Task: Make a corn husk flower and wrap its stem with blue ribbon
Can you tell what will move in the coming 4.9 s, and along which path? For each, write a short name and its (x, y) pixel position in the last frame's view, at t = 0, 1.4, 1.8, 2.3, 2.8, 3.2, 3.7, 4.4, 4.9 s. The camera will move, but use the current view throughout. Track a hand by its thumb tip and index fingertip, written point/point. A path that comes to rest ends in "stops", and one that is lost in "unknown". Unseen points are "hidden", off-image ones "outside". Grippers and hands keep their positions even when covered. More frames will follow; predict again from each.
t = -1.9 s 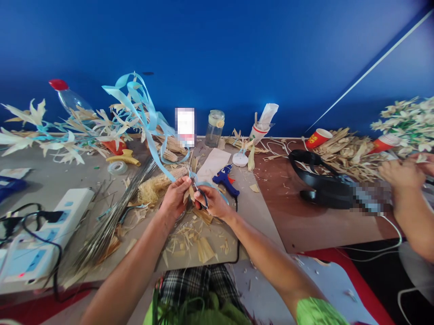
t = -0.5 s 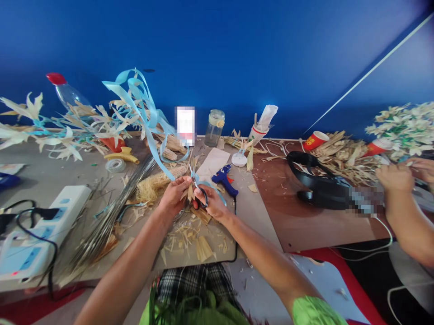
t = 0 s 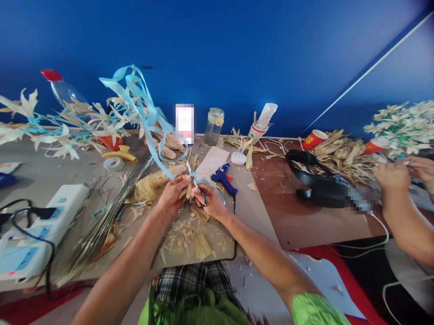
light blue ribbon strip: (205, 182) (205, 181) (205, 181) (205, 181) (204, 181) (204, 181) (204, 181) (202, 181) (197, 182)
right hand: (192, 188)/(197, 199) (193, 186)/(195, 198) (195, 186)/(196, 201) (193, 186)/(194, 198) (196, 185)/(196, 200) (195, 186)/(194, 199) (194, 186)/(195, 199) (197, 183)/(194, 196) (199, 179)/(197, 191)

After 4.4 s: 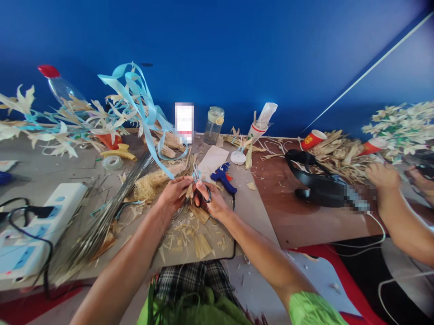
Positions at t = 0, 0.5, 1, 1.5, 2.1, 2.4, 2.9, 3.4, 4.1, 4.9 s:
black-handled scissors: (201, 187) (201, 188) (204, 184) (202, 184) (213, 177) (211, 182) (208, 179) (206, 186) (208, 184) (207, 192)
light blue ribbon strip: (202, 180) (196, 181) (197, 182) (196, 181) (201, 192) (202, 194) (200, 195) (196, 198) stops
left hand: (196, 180)/(194, 183) (196, 179)/(194, 183) (196, 179)/(195, 183) (198, 179)/(196, 184) (191, 175)/(190, 174) (192, 177)/(191, 173) (190, 176)/(190, 175) stops
right hand: (197, 182)/(194, 195) (199, 178)/(197, 190) (204, 180)/(194, 189) (200, 183)/(196, 195) (208, 175)/(205, 182) (200, 182)/(205, 180) (202, 186)/(212, 180) (199, 193)/(211, 189) (203, 194)/(211, 186) (210, 202)/(212, 196)

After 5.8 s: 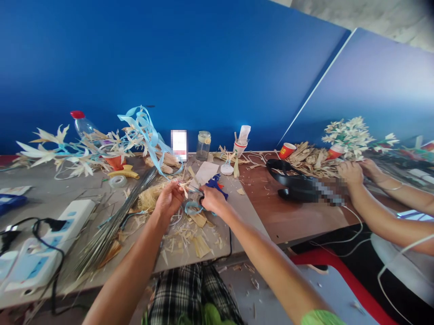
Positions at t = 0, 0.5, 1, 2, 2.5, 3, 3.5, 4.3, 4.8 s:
black-handled scissors: (200, 197) (198, 208) stops
corn husk flower: (183, 188) (182, 185) (183, 181) (187, 176) (177, 176) stops
left hand: (179, 181)/(177, 184) (180, 184)/(177, 184) (182, 184)/(181, 182) (190, 185)/(189, 184) (182, 181)/(181, 181) (183, 182)/(182, 183) (181, 181)/(179, 183) (182, 180)/(181, 183) (178, 180)/(180, 181)
right hand: (203, 198)/(199, 192) (194, 188)/(191, 188) (186, 178)/(186, 182) (198, 170)/(193, 179) (190, 180)/(188, 179) (183, 185)/(183, 190) (183, 188)/(182, 192) (187, 187)/(185, 191) (184, 188)/(183, 192)

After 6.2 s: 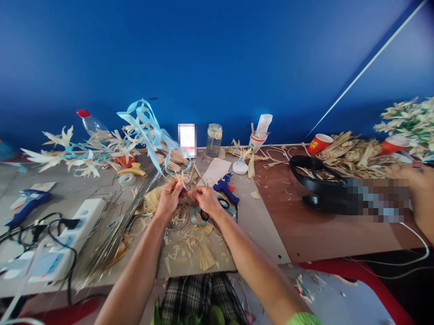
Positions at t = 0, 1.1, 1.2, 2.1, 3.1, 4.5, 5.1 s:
blue hot glue gun: (225, 187) (225, 187) (225, 187) (225, 187) (225, 183) (218, 196) (218, 197)
right hand: (188, 192)/(190, 199) (193, 200)/(193, 194) (191, 200)/(190, 195) (193, 198)/(193, 207) (225, 190)/(228, 185) (213, 199)/(210, 203) (212, 201)/(211, 207)

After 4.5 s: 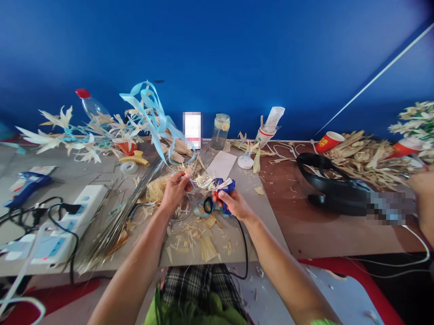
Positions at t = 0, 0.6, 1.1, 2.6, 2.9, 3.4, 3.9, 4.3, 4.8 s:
right hand: (219, 192)/(215, 196) (217, 194)/(215, 200) (216, 196)/(216, 202) (218, 196)/(218, 203) (220, 196)/(217, 202) (220, 195)/(218, 203) stops

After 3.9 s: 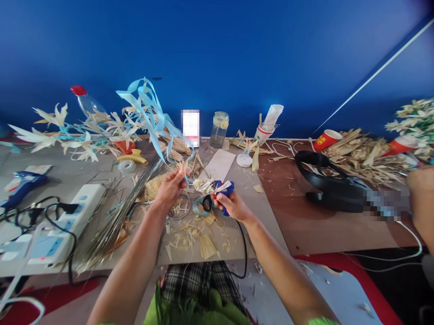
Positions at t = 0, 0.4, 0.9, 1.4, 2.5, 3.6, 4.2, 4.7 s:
light blue ribbon strip: (199, 206) (199, 206) (199, 206) (203, 200) (198, 185) (201, 204) (198, 203) (201, 184)
blue hot glue gun: (223, 190) (222, 191) (221, 191) (228, 180) (230, 184) stops
right hand: (218, 195)/(216, 202) (216, 196)/(216, 204) (216, 196)/(216, 204) (225, 187)/(230, 179) (200, 183)/(193, 206) (204, 171)/(199, 186) (192, 185)/(193, 189) (190, 188)/(189, 199)

